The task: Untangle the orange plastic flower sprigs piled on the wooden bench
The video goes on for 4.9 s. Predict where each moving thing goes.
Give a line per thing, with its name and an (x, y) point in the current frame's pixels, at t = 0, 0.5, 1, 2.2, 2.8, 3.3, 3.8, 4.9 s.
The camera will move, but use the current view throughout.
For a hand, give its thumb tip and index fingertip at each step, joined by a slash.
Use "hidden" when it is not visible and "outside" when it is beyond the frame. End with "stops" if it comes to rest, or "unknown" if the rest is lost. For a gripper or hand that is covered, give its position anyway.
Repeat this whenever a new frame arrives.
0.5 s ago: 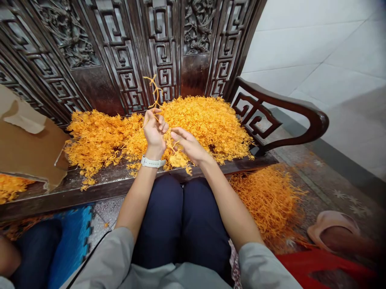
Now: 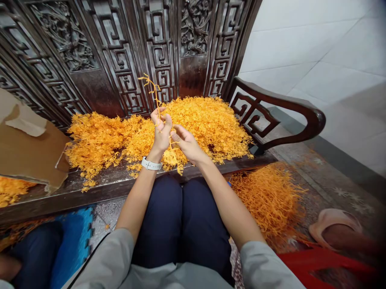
orange plastic flower sprig: (159, 112) (157, 119) (182, 137) (153, 110) (166, 118) (167, 111) (156, 113) (152, 120)
left hand: (168, 111)/(165, 110) (161, 112)/(155, 114) (189, 133)/(182, 137) (158, 113)/(159, 122) (172, 117)/(171, 126) (163, 114)/(158, 122) (162, 114)/(163, 119) (158, 119)/(158, 126)
right hand: (170, 132)/(168, 130) (186, 122)/(187, 131) (192, 118)/(195, 132) (216, 100)/(205, 103) (186, 116)/(186, 125) (216, 105)/(214, 115) (244, 162)/(217, 157) (277, 171)/(248, 169)

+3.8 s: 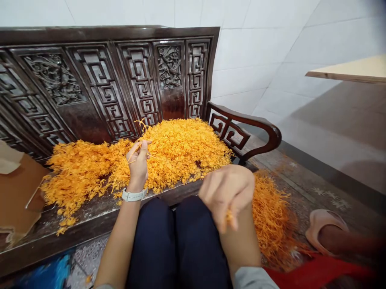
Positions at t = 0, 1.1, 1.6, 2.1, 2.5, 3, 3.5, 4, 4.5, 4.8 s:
orange plastic flower sprig: (141, 140) (138, 146) (145, 148) (134, 140) (134, 142) (138, 140) (127, 146) (122, 143) (121, 147) (122, 142)
left hand: (147, 140)/(148, 144) (144, 145)/(145, 150) (153, 144)/(152, 151) (136, 140)/(140, 146) (127, 139)/(138, 145) (135, 142)/(138, 153) (128, 152)/(125, 161) (118, 146)/(124, 154) (117, 153)/(119, 160) (116, 147)/(122, 155)
right hand: (215, 182)/(196, 178) (244, 187)/(224, 186) (170, 151)/(170, 153) (197, 147)/(180, 139) (166, 148)/(164, 157) (180, 145)/(188, 161) (213, 147)/(191, 150) (160, 155)/(163, 163) (199, 171)/(192, 180) (158, 158)/(162, 168)

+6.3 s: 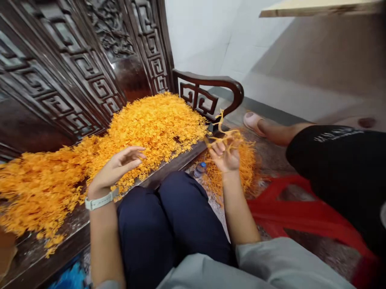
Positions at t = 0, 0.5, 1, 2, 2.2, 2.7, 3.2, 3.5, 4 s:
orange plastic flower sprig: (222, 135) (251, 159) hidden hidden hidden hidden hidden hidden hidden
left hand: (141, 162)/(145, 150) (115, 166)/(113, 162) (110, 186)/(109, 181) unknown
right hand: (233, 136)/(218, 142) (239, 151)/(236, 152) (160, 167)/(159, 165) (153, 178)/(154, 175) (153, 178)/(154, 175) (154, 176)/(155, 176) (89, 172)/(90, 170) (100, 180)/(101, 180) (102, 157)/(103, 152)

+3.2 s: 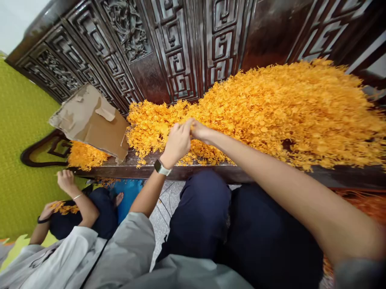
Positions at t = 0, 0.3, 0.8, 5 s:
left hand: (192, 134)/(197, 121) (208, 154)/(210, 138) (187, 130)/(177, 122) unknown
right hand: (179, 129)/(179, 128) (183, 141)/(183, 141) (198, 122)/(200, 117) (231, 108)/(229, 119)

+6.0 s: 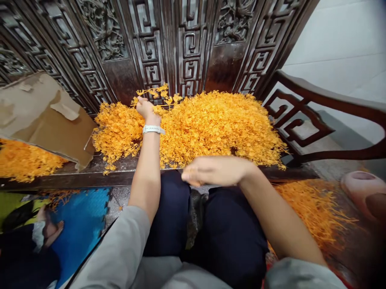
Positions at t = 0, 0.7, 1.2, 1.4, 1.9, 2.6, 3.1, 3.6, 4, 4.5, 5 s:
orange plastic flower sprig: (169, 99) (169, 97) (156, 100) (151, 107) (165, 96) (177, 99) (193, 95) (184, 96) (178, 96) (193, 87) (161, 93)
right hand: (180, 172)/(198, 181) (190, 122)/(192, 120) (191, 135)/(203, 156) (237, 176)/(225, 175) (197, 122)/(195, 127) (233, 99)/(218, 107) (208, 117)/(208, 120) (272, 126)/(249, 135) (241, 97)/(218, 109) (217, 118)/(215, 130) (340, 174)/(281, 170)

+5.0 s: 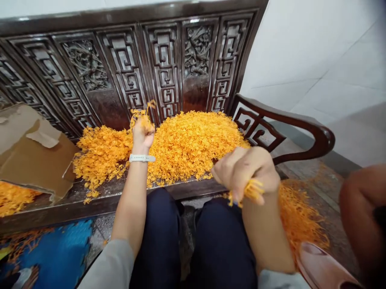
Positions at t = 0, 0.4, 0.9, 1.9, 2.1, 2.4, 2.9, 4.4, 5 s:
orange plastic flower sprig: (142, 119) (165, 116) (157, 114) (154, 118) (152, 118) (145, 119) (148, 122) (165, 115) (177, 111)
left hand: (146, 114)/(140, 124) (178, 116)/(168, 122) (174, 113)/(164, 120) (169, 117)/(161, 123) (157, 120)/(150, 128) (162, 111)/(155, 121) (155, 121)/(149, 127) (177, 117)/(176, 123) (186, 127)/(180, 130)
right hand: (252, 182)/(229, 181) (201, 125)/(193, 133) (180, 150)/(184, 151) (182, 158)/(184, 166) (223, 191)/(206, 190) (203, 128)/(198, 128) (215, 225)/(216, 235) (211, 124)/(202, 128) (195, 133)/(193, 141)

